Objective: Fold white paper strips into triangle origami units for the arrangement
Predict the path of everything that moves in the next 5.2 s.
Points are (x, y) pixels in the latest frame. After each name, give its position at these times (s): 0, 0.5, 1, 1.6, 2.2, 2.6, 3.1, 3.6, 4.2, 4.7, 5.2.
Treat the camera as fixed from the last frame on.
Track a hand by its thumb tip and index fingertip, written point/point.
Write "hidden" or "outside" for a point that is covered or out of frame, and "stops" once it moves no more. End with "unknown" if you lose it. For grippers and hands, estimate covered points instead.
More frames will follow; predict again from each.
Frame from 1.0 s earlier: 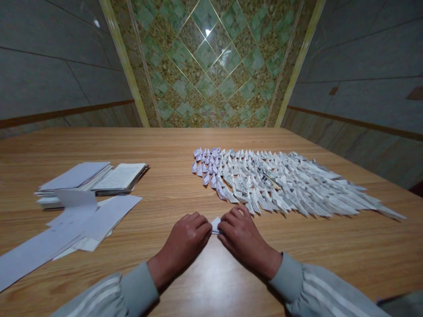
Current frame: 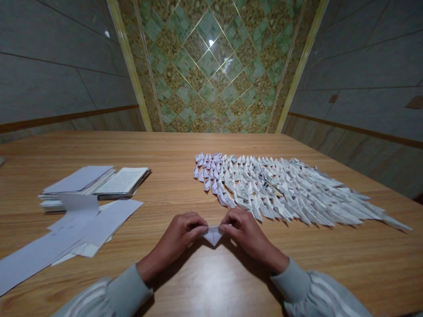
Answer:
folded white origami paper: (213, 235) (217, 231) (215, 243) (213, 236) (219, 232) (216, 243) (216, 245) (217, 236) (217, 233) (212, 237) (213, 245)
left hand: (206, 225)/(206, 236) (206, 224)/(207, 233) (207, 230)/(206, 240) (214, 234)/(214, 240) (214, 237)/(216, 239) (219, 243)/(218, 245) (221, 244)/(218, 246) (219, 238)/(214, 237) (219, 240)/(216, 218) (214, 233)/(212, 231) (207, 241)/(211, 248)
right hand: (223, 226)/(224, 231) (231, 220)/(234, 228) (222, 234)/(224, 241) (213, 234)/(217, 240) (220, 227)/(224, 231) (216, 230)/(218, 239) (214, 232)/(218, 240) (220, 235)/(219, 231) (224, 238)/(218, 234) (221, 237)/(215, 240) (220, 231)/(215, 233)

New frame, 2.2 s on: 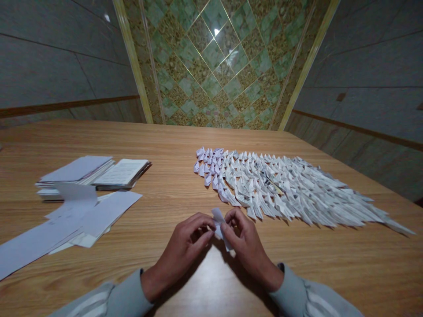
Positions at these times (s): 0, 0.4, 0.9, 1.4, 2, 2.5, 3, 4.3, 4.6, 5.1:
folded white origami paper: (219, 228) (216, 239) (216, 241) (217, 232) (218, 229) (212, 233) (213, 241) (217, 237) (217, 238) (217, 242)
left hand: (214, 233)/(217, 235) (219, 240)/(218, 241) (221, 241)/(218, 242) (219, 235)/(214, 233) (219, 236)/(217, 214) (214, 229)/(212, 227) (207, 237)/(211, 244) (216, 230)/(217, 236) (215, 230)/(216, 241) (214, 232)/(211, 243)
right hand: (221, 223)/(224, 227) (217, 226)/(219, 235) (214, 228)/(218, 236) (221, 231)/(220, 227) (224, 234)/(218, 229) (221, 234)/(215, 236) (221, 228)/(216, 229) (221, 224)/(223, 234) (217, 227)/(218, 234) (218, 227)/(221, 239)

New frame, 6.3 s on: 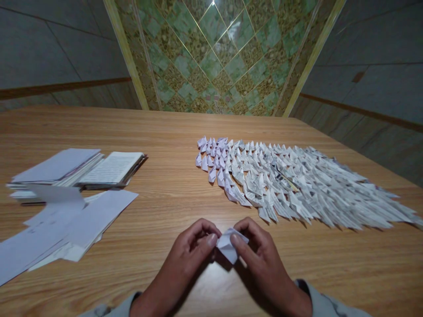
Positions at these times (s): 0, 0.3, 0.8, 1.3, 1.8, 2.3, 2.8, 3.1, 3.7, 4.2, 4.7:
left hand: (221, 239)/(220, 245) (221, 243)/(217, 234) (220, 243)/(218, 238) (225, 252)/(224, 254) (223, 250)/(225, 256) (224, 251)/(230, 250) (221, 245)/(225, 257) (218, 235)/(217, 244) (222, 240)/(223, 253) (222, 238)/(218, 250) (217, 235)/(213, 246)
right hand: (229, 235)/(231, 244) (226, 240)/(230, 246) (229, 244)/(228, 252) (231, 245)/(229, 254) (228, 247)/(231, 256) (224, 245)/(226, 246) (232, 236)/(237, 249) (233, 231)/(236, 240) (226, 238)/(230, 248) (226, 241)/(232, 255) (230, 238)/(235, 252)

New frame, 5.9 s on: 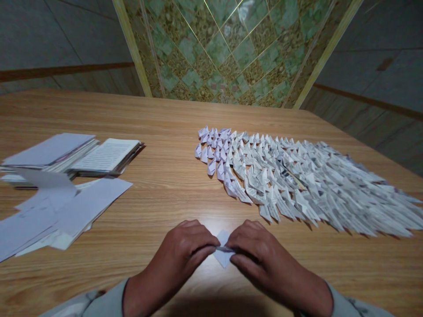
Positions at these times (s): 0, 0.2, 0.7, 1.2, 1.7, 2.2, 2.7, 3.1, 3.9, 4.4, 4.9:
folded white origami paper: (223, 248) (223, 248) (223, 247) (224, 242) (219, 250) (222, 254) (219, 247) (218, 244) (222, 246) (222, 241) (221, 239)
left hand: (218, 247)/(220, 250) (215, 243)/(218, 247) (215, 240)/(216, 244) (217, 239)/(218, 218) (216, 238)/(225, 226) (221, 252)/(228, 235) (217, 239)/(224, 232) (212, 235)/(220, 228) (220, 240)/(219, 259) (217, 238)/(221, 235) (216, 235)/(212, 243)
right hand: (230, 257)/(226, 256) (228, 248)/(230, 254) (228, 239)/(232, 244) (230, 236)/(231, 242) (229, 243)/(231, 254) (228, 241)/(232, 255) (228, 245)/(231, 249) (230, 237)/(233, 247) (229, 237)/(233, 246) (230, 236)/(234, 246) (219, 256)/(228, 245)

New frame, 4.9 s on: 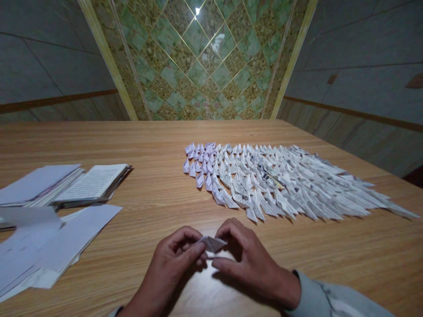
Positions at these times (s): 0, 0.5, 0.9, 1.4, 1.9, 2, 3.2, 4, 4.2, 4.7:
folded white origami paper: (211, 245) (213, 256) (213, 258) (212, 253) (212, 253) (212, 253) (211, 252) (213, 252) (212, 255) (215, 260)
left hand: (206, 241)/(204, 250) (208, 256)/(211, 261) (208, 268)/(207, 273) (205, 256)/(203, 267) (210, 263)/(213, 262) (209, 259)/(211, 262) (210, 255)/(210, 258) (205, 247)/(208, 262) (211, 254)/(211, 267) (212, 247)/(209, 258)
right hand: (210, 261)/(218, 249) (213, 249)/(220, 258) (215, 260)/(221, 265) (215, 253)/(217, 254) (214, 252)/(217, 255) (214, 252)/(218, 256) (212, 255)/(218, 257) (216, 250)/(219, 252) (210, 257)/(217, 261) (215, 249)/(222, 265)

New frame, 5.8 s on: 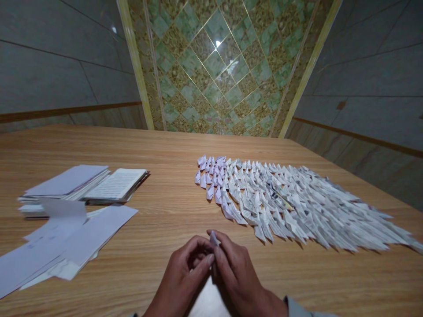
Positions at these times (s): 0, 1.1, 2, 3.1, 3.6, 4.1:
folded white origami paper: (215, 240) (215, 252) (221, 251) (213, 249) (215, 253) (222, 263)
left hand: (217, 254)/(216, 256) (219, 261)/(214, 249) (222, 256)/(220, 240) (219, 249)/(213, 248) (220, 256)/(221, 271) (226, 264)/(224, 278)
right hand: (214, 248)/(204, 237) (215, 258)/(201, 237) (224, 252)/(217, 246) (220, 248)/(216, 242) (219, 244)/(220, 257) (221, 245)/(226, 259)

